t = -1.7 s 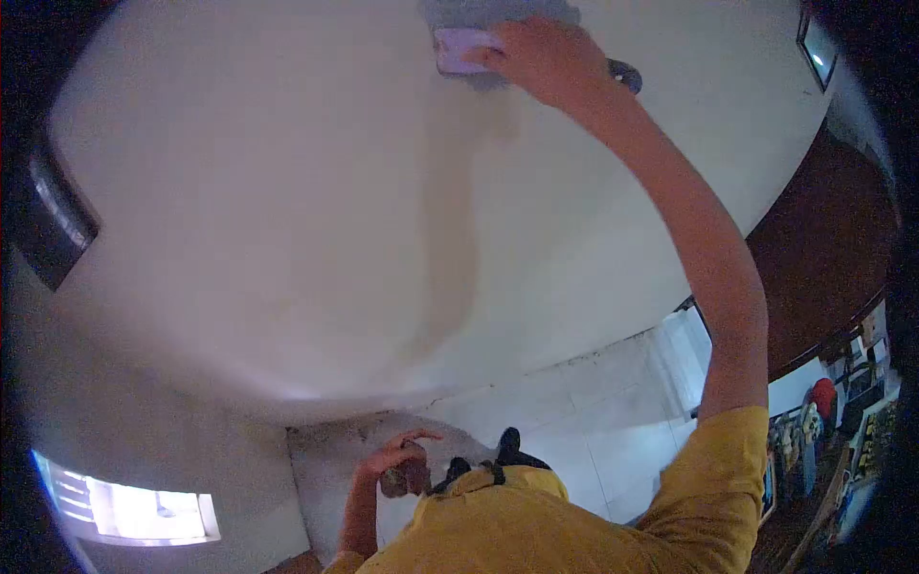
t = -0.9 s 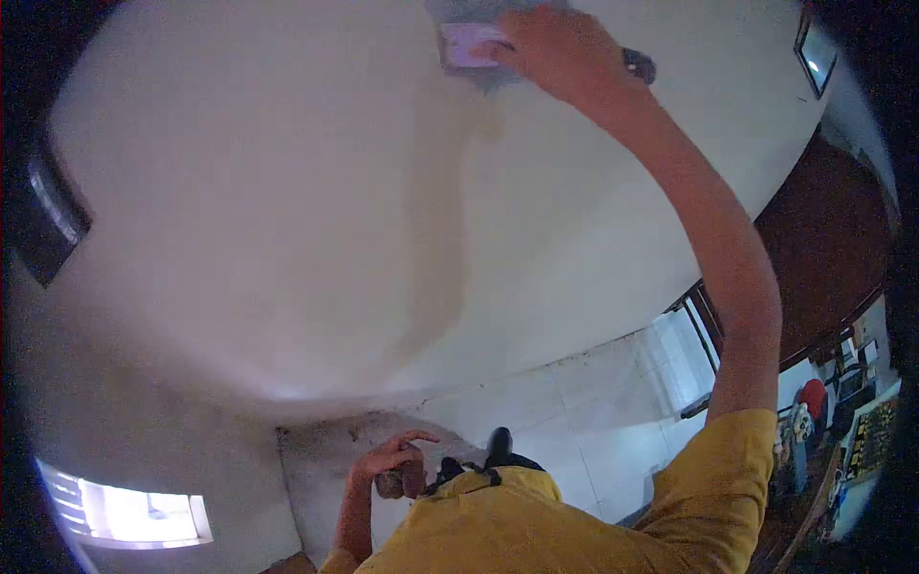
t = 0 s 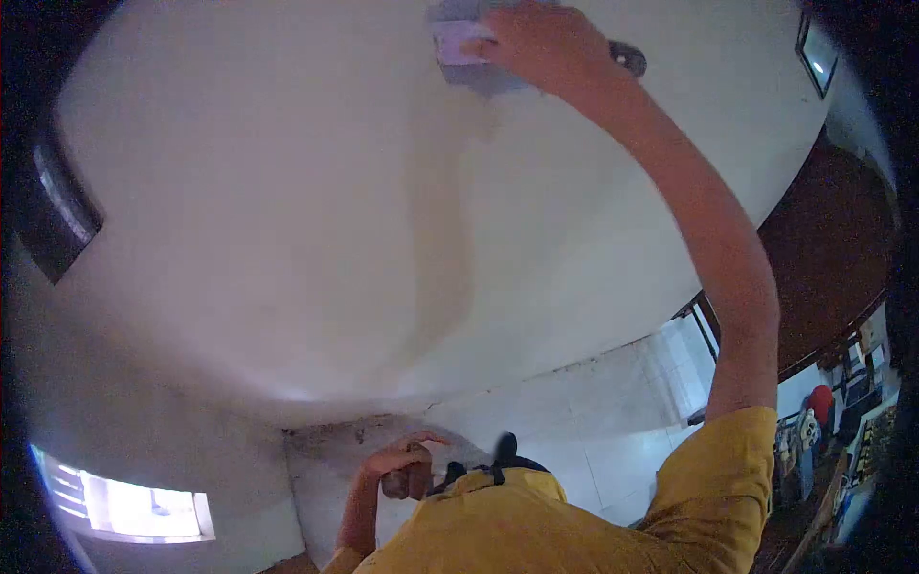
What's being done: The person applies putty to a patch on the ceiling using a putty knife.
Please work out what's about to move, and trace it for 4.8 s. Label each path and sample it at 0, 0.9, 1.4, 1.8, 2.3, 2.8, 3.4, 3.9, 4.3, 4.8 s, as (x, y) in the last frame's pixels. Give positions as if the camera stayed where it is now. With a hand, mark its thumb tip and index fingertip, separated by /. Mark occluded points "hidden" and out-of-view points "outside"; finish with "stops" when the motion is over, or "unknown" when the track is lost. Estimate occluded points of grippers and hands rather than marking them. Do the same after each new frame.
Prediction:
putty knife with dark handle: (482, 36) (474, 20) (486, 11) (508, 7) outside (496, 2) outside outside outside outside
left hand: (430, 461)/(444, 447) (425, 458)/(441, 443) (424, 461)/(436, 445) (415, 455)/(427, 438) (423, 452)/(439, 437) (423, 454)/(439, 440) (422, 456)/(436, 441) (425, 456)/(442, 441) (433, 460)/(449, 445) (449, 454)/(465, 442)
right hand: (487, 45)/(525, 34) (473, 30)/(500, 9) (481, 21)/(503, 2) (499, 17)/outside (486, 2)/outside (496, 12)/outside (493, 11)/outside (492, 12)/outside (502, 0)/outside outside

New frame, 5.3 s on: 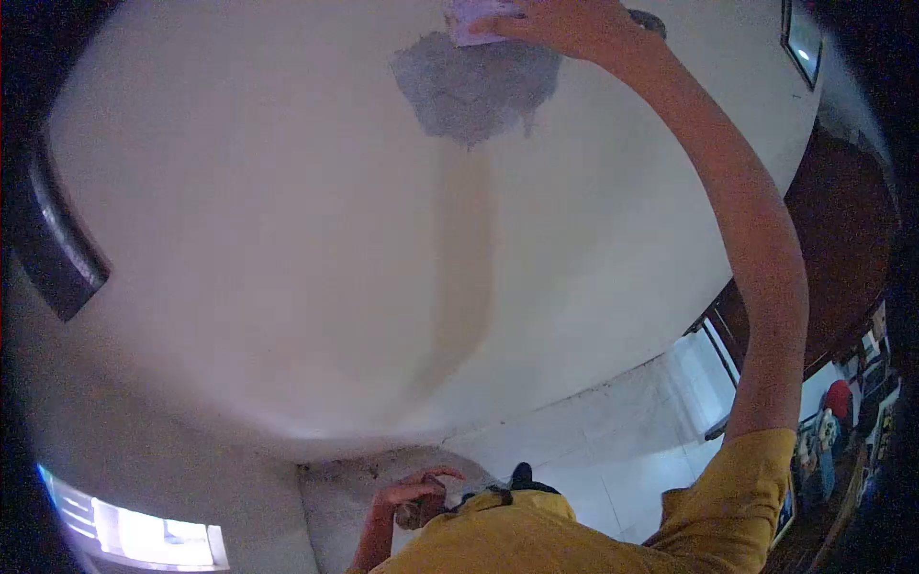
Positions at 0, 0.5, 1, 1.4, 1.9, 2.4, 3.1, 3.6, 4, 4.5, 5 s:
putty knife with dark handle: (497, 13) (536, 3) (498, 12) (550, 9) (586, 3) (607, 4) (602, 28) (603, 36) (610, 46) (627, 41) (619, 38)
brown wooden-handled tool: (411, 514) (406, 513) (411, 516) (405, 515) (408, 512) (410, 513) (410, 511) (419, 513) (429, 514) stops
left hand: (444, 493)/(458, 478) (443, 490)/(457, 476) (444, 496)/(460, 481) (435, 493)/(450, 477) (439, 492)/(456, 477) (444, 489)/(456, 469) (439, 491)/(454, 475) (448, 493)/(465, 480) (458, 492)/(475, 477) stops
right hand: (491, 19)/outside (529, 11)/outside (494, 25)/(526, 9) (539, 21)/(572, 6) (575, 18)/(605, 6) (591, 17)/(624, 9) (585, 40)/(618, 29) (591, 47)/(619, 34) (598, 55)/(625, 44) (616, 50)/(639, 42) (607, 47)/(631, 42)

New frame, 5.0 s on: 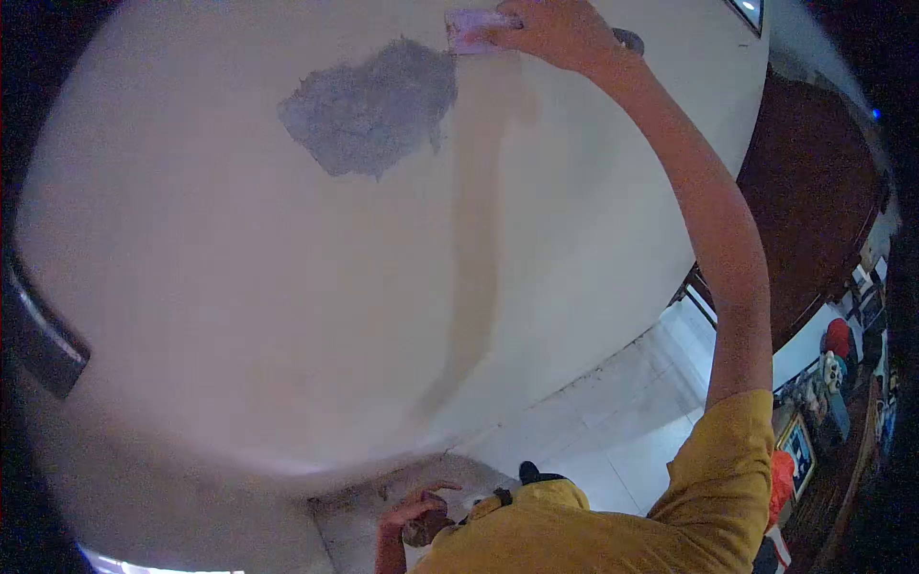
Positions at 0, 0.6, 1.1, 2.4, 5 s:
putty knife with dark handle: (495, 22) (511, 25) (474, 21) (345, 81) (292, 97)
brown wooden-handled tool: (418, 531) (424, 516) (418, 516) (402, 538) (394, 534)
left hand: (443, 506)/(457, 490) (452, 492)/(464, 474) (442, 492)/(455, 474) (427, 511)/(441, 495) (418, 510)/(431, 492)
right hand: (479, 36)/(513, 22) (497, 32)/(526, 19) (461, 39)/(494, 17) (323, 108)/(362, 62) (297, 98)/(312, 45)

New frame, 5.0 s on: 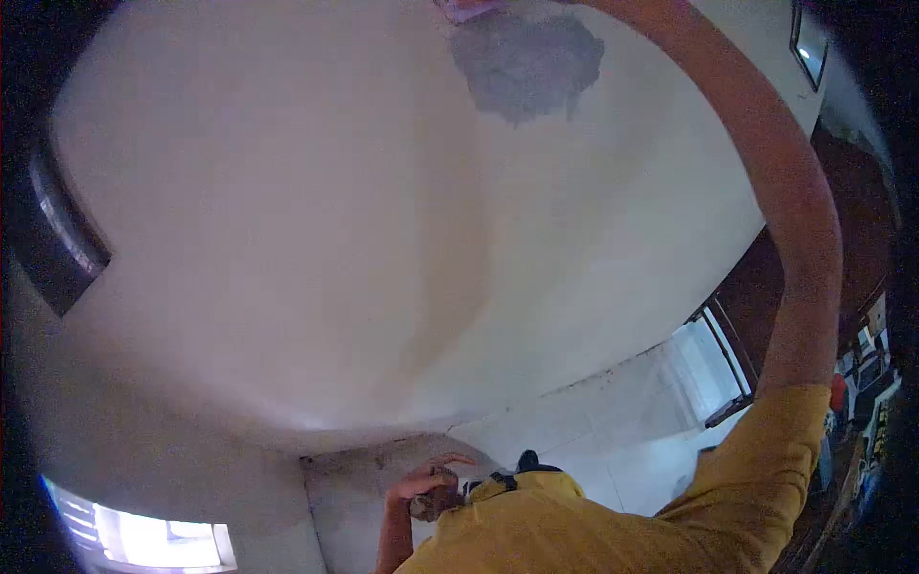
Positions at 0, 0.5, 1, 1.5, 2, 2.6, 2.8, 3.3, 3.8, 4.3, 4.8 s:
putty knife with dark handle: (471, 6) (497, 5) (508, 29) (457, 45) (525, 46) (519, 60) (505, 58) (491, 61) (463, 83) (492, 231) hidden
left hand: (458, 481)/(471, 463) (456, 485)/(473, 466) (462, 486)/(477, 466) (453, 487)/(464, 469) (441, 480)/(454, 463) (451, 484)/(468, 467) (456, 483)/(471, 465) (452, 481)/(467, 464) (456, 487)/(471, 468) (448, 495)/(459, 475) (455, 499)/(463, 480)
right hand: (484, 7)/outside (472, 20)/outside (482, 38)/(518, 21) (449, 50)/(484, 25) (491, 65)/(537, 53) (483, 86)/(532, 68) (482, 74)/(520, 51) (473, 80)/(501, 51) (465, 88)/(494, 58) (481, 250)/(503, 236) (575, 483)/(574, 477)

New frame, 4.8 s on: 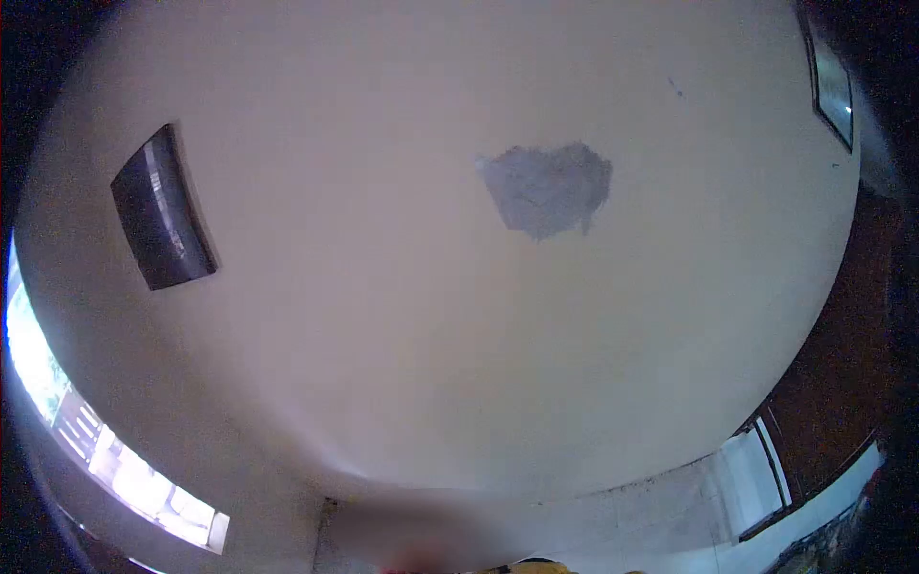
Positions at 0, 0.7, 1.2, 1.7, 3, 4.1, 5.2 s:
putty knife with dark handle: hidden hidden hidden (584, 555) (564, 553) outside (578, 196)
left hand: (447, 552)/(461, 539) outside/(572, 571) outside outside outside/(560, 572) outside (505, 570)/(520, 552)
right hand: outside/(582, 573) (583, 563)/(581, 562) outside (578, 564)/(584, 564) (563, 560)/(565, 565) outside (586, 212)/(598, 217)

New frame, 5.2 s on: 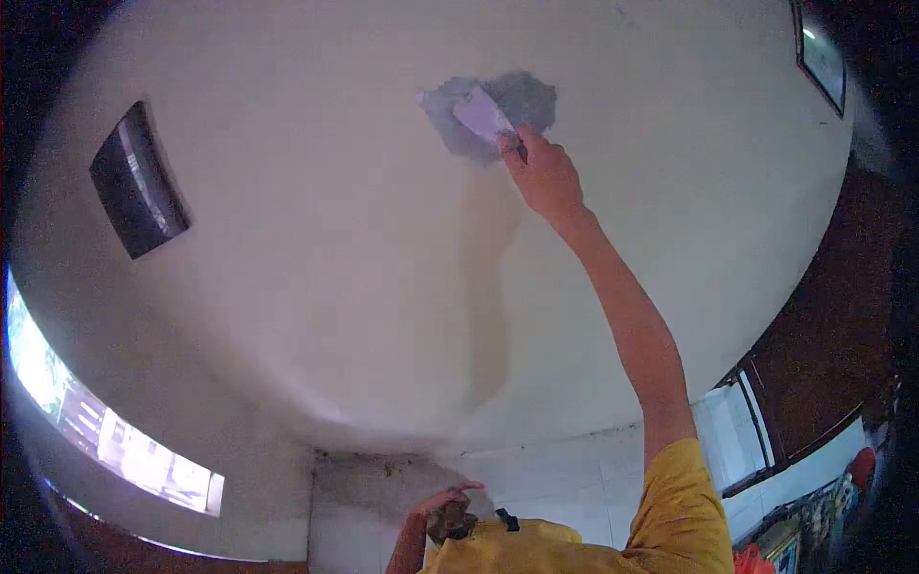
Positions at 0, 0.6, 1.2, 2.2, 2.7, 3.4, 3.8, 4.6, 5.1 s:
putty knife with dark handle: (497, 128) (481, 103) (483, 106) (479, 103) (467, 101) (460, 100) (459, 99) (465, 90) (459, 97)
brown wooden-handled tool: (442, 524) (410, 508) (410, 496) (400, 504) (394, 503) (388, 506) stops
left hand: (465, 503)/(480, 485) (436, 486)/(453, 481) (430, 470)/(450, 470) (422, 482)/(440, 473) (421, 487)/(439, 477) (415, 489)/(436, 481) stops
right hand: (502, 141)/(521, 147) (484, 115)/(510, 112) (484, 123)/(510, 125) (473, 117)/(506, 97) (474, 111)/(504, 90) (460, 109)/(492, 85) (459, 106)/(494, 86) (475, 101)/(500, 83) (470, 103)/(493, 84)

